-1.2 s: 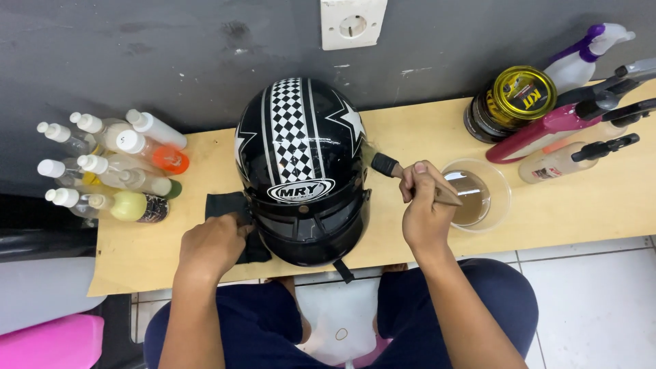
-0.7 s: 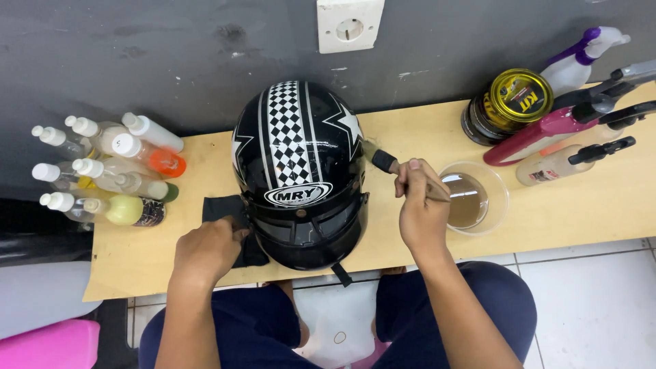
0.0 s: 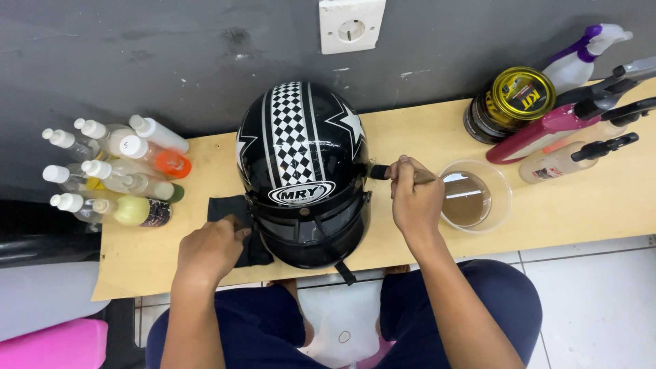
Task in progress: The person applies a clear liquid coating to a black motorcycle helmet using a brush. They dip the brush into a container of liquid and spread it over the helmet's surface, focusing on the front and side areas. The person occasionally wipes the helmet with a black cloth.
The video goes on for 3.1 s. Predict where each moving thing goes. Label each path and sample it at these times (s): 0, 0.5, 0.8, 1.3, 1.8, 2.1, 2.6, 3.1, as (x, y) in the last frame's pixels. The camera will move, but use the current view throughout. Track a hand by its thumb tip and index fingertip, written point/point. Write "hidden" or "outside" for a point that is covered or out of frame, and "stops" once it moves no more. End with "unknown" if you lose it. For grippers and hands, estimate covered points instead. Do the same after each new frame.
wooden-handled paint brush: (396, 173) (392, 175) (386, 172) (389, 166) (389, 163) (380, 155) (378, 145) (374, 144)
right hand: (404, 160)/(393, 183) (401, 160)/(391, 184) (398, 157)/(387, 182) (400, 156)/(387, 181) (397, 158)/(382, 185) (386, 150)/(373, 173) (384, 138)/(368, 162) (379, 137)/(362, 162)

